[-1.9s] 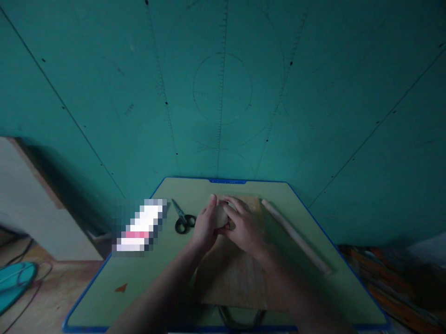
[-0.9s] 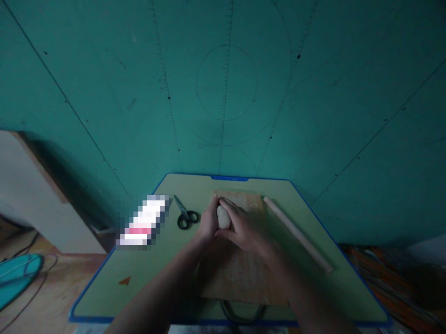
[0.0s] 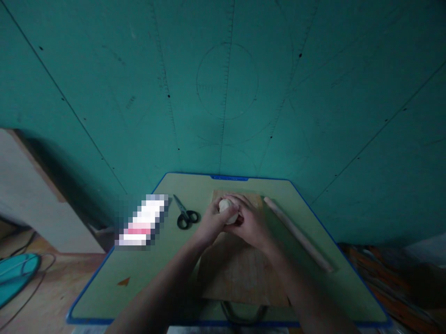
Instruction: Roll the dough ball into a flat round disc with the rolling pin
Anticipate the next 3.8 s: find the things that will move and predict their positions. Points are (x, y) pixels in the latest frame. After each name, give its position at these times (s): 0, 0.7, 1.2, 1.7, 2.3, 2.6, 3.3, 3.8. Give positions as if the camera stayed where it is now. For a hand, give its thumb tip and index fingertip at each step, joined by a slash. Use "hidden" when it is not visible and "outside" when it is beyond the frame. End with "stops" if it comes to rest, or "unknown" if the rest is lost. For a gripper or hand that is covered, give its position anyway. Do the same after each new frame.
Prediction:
pale dough ball: (228, 211) (225, 215) (230, 211) (238, 211) (242, 209) (238, 206) (238, 212) (241, 210)
left hand: (240, 205)/(234, 204) (224, 189)/(231, 206) (218, 189)/(236, 199) (235, 205)/(239, 207) (240, 203)/(252, 209) (244, 205)/(242, 213) (245, 215)/(238, 221) (247, 211)/(243, 215)
right hand: (221, 223)/(221, 195) (215, 227)/(218, 199) (220, 227)/(222, 193) (224, 223)/(230, 192) (237, 203)/(232, 201) (248, 193)/(233, 195) (241, 197)/(241, 209) (248, 190)/(244, 203)

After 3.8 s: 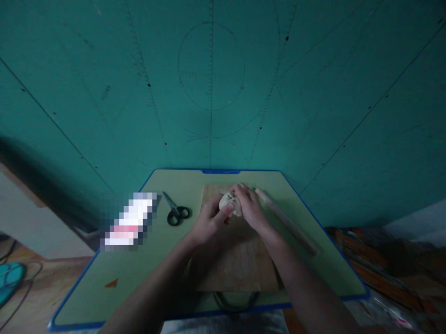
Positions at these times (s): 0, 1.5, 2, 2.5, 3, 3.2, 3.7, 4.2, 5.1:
left hand: (236, 204)/(233, 209) (225, 194)/(228, 204) (223, 191)/(227, 200) (223, 194)/(228, 201) (220, 191)/(222, 204) (220, 190)/(225, 200) (224, 193)/(227, 195) (221, 191)/(224, 199) (220, 190)/(226, 203)
right hand: (237, 184)/(233, 196) (231, 192)/(231, 197) (226, 195)/(229, 191) (231, 191)/(229, 193) (245, 183)/(239, 187) (233, 193)/(227, 191) (230, 193)/(224, 195) (236, 187)/(236, 190) (230, 194)/(221, 194)

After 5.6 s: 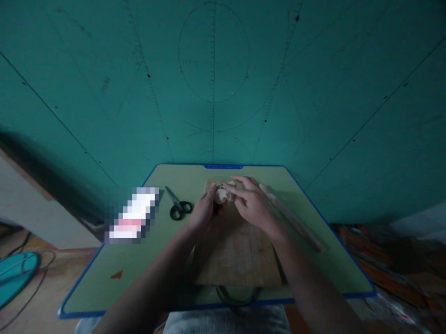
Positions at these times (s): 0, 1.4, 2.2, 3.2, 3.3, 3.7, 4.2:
pale dough ball: (224, 194) (229, 196) (241, 188) (263, 179) (267, 178) (268, 178) (258, 180)
right hand: (238, 195)/(222, 184) (221, 210)/(224, 181) (233, 195)/(238, 177) (260, 173)/(260, 170) (263, 171)/(262, 170) (266, 172)/(266, 173) (256, 175)/(253, 175)

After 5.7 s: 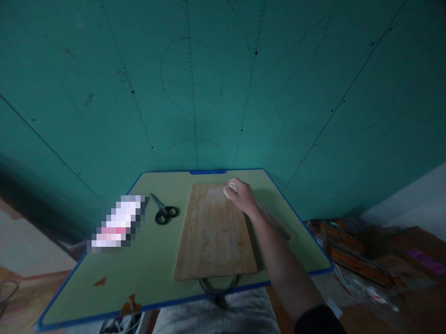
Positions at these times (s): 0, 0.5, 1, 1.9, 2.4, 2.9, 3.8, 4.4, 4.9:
pale dough ball: (230, 190) (231, 189) (226, 187) (214, 195) (214, 200) (211, 200) (217, 207) (210, 200) (205, 210)
right hand: (226, 187)/(226, 187) (226, 186)/(226, 186) (224, 182)/(224, 182) (207, 200)/(207, 190) (201, 207)/(197, 197) (200, 207)/(202, 202) (209, 199)/(211, 207) (201, 214)/(206, 201) (198, 220)/(201, 215)

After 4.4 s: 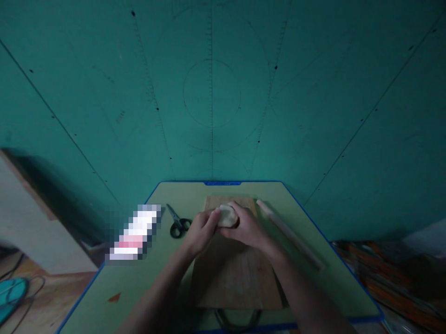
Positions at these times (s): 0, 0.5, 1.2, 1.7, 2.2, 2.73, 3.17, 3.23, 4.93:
pale dough ball: (226, 216) (221, 227) (223, 217) (196, 204) (191, 199) stops
wooden cutting board with metal handle: (234, 250) (234, 250) (234, 250) (234, 250) (234, 250) (231, 250) (242, 250) (247, 250) outside
left hand: (220, 209)/(216, 228) (216, 209)/(215, 220) (220, 208)/(225, 220) (190, 197)/(200, 201) (184, 196)/(191, 190) (186, 196)/(192, 191) (183, 195)/(189, 191) (183, 195)/(188, 191) (183, 197)/(194, 192)
right hand: (217, 232)/(222, 217) (213, 238)/(217, 233) (224, 211)/(223, 219) (244, 192)/(240, 200) (242, 309)/(239, 311) (240, 325)/(241, 330) (265, 304)/(271, 321) (281, 296)/(282, 315) outside

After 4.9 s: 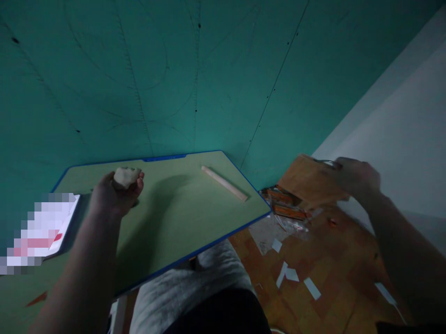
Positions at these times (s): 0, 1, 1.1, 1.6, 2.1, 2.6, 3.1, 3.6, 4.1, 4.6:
pale dough ball: (126, 177) (98, 174) (101, 171) (119, 173) (154, 185) (164, 188) (172, 184) (172, 179) (174, 192) (173, 188)
wooden cutting board with metal handle: (311, 182) (190, 177) (188, 178) (180, 199) (184, 208) stops
left hand: (113, 174)/(127, 166) (80, 170)/(96, 162) (81, 174)/(98, 161) (101, 162)/(120, 163) (150, 171)/(158, 173) (155, 168)/(170, 177) (162, 173)/(166, 179) (171, 179)/(174, 180) (164, 176)/(169, 188) (162, 172)/(170, 184)
right hand: (318, 167)/(335, 176) (202, 183)/(215, 194) (200, 185)/(211, 196) (182, 236)/(192, 237) (191, 255)/(193, 260) (170, 196)/(159, 175) (176, 189)/(166, 177) (174, 173)/(171, 183) (175, 178)/(172, 191) (168, 199)/(163, 176)

